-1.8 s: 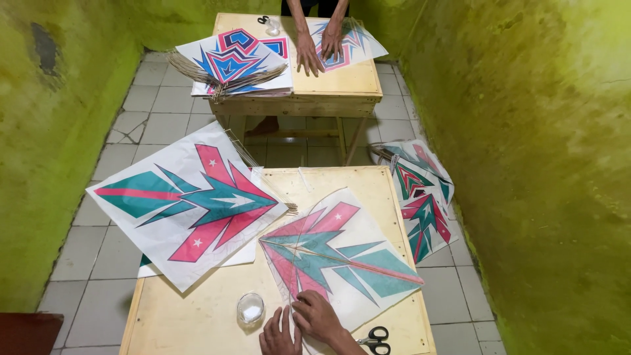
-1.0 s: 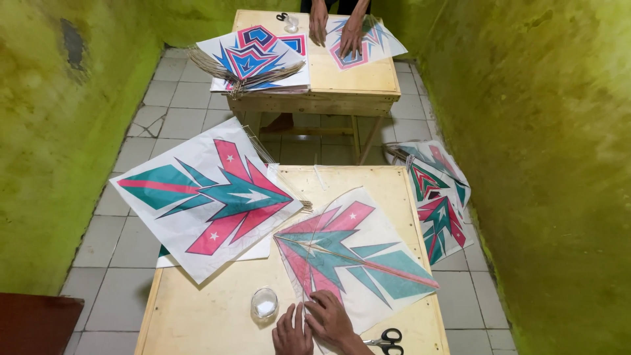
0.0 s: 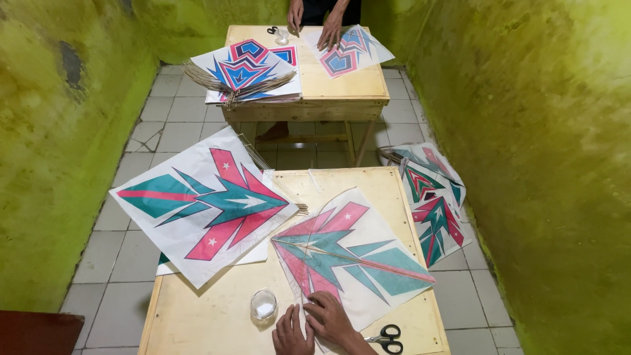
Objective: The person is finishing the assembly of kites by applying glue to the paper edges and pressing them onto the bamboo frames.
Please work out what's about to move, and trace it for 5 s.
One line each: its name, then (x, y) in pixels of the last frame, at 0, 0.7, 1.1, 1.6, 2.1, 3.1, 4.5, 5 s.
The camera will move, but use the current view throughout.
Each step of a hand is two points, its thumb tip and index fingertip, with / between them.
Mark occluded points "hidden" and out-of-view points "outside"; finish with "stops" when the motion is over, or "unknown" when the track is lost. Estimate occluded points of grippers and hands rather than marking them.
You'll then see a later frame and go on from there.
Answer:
small clear glue jar: (263, 307) (263, 307) (263, 307) (263, 307) (263, 307) (265, 303) (302, 315) (284, 314)
left hand: (307, 321)/(296, 304) (307, 322)/(295, 305) (306, 323)/(297, 307) (303, 324)/(299, 309) (303, 330)/(280, 325) (284, 302)/(246, 304) (305, 324)/(290, 307) (297, 316)/(263, 313)
right hand: (306, 315)/(305, 305) (306, 319)/(306, 314) (306, 321)/(306, 316) (306, 320)/(305, 310) (305, 322)/(306, 307) (307, 322)/(307, 311) (308, 329)/(307, 321) (310, 322)/(309, 297)

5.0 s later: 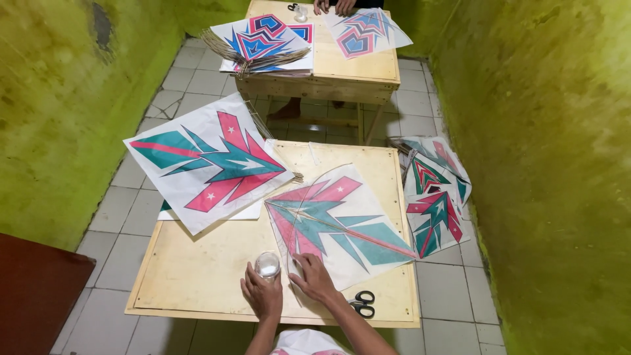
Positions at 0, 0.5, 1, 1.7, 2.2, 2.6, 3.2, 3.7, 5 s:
left hand: (279, 271)/(248, 263) (287, 280)/(252, 276) (294, 282)/(254, 274) (288, 282)/(254, 276) (288, 282)/(255, 274) (286, 280)/(256, 274) (295, 283)/(256, 274) stops
right hand: (289, 275)/(292, 254) (290, 280)/(289, 267) (295, 284)/(288, 277) (292, 283)/(289, 281) (292, 284)/(291, 272) (292, 302)/(295, 277) (297, 295)/(298, 272) (296, 300)/(298, 289) (302, 275)/(311, 251)

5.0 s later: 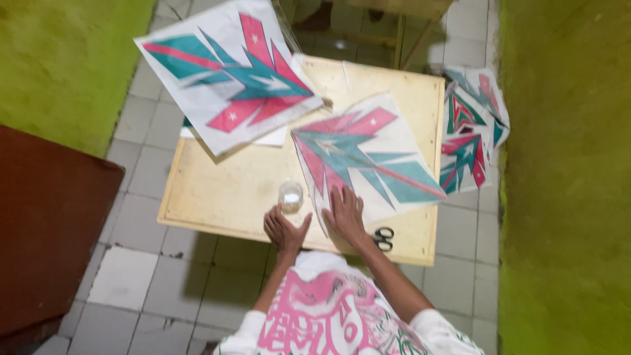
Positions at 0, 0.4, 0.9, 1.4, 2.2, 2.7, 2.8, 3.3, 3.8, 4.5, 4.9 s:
left hand: (313, 216)/(279, 205) (315, 220)/(275, 202) (313, 226)/(278, 208) (315, 229)/(276, 210) (325, 247)/(311, 222) (322, 247)/(309, 223) (323, 247)/(309, 224) (320, 240)/(305, 227) (319, 240)/(307, 229) (318, 239)/(306, 228) (318, 237)/(313, 218)
right hand: (323, 209)/(333, 187) (315, 221)/(319, 195) (321, 246)/(315, 213) (322, 237)/(320, 222) (312, 239)/(311, 218) (318, 235)/(317, 220) (311, 228)/(310, 206) (293, 211)/(299, 206) (288, 211)/(300, 209) (291, 210)/(295, 198) (314, 214)/(317, 195)

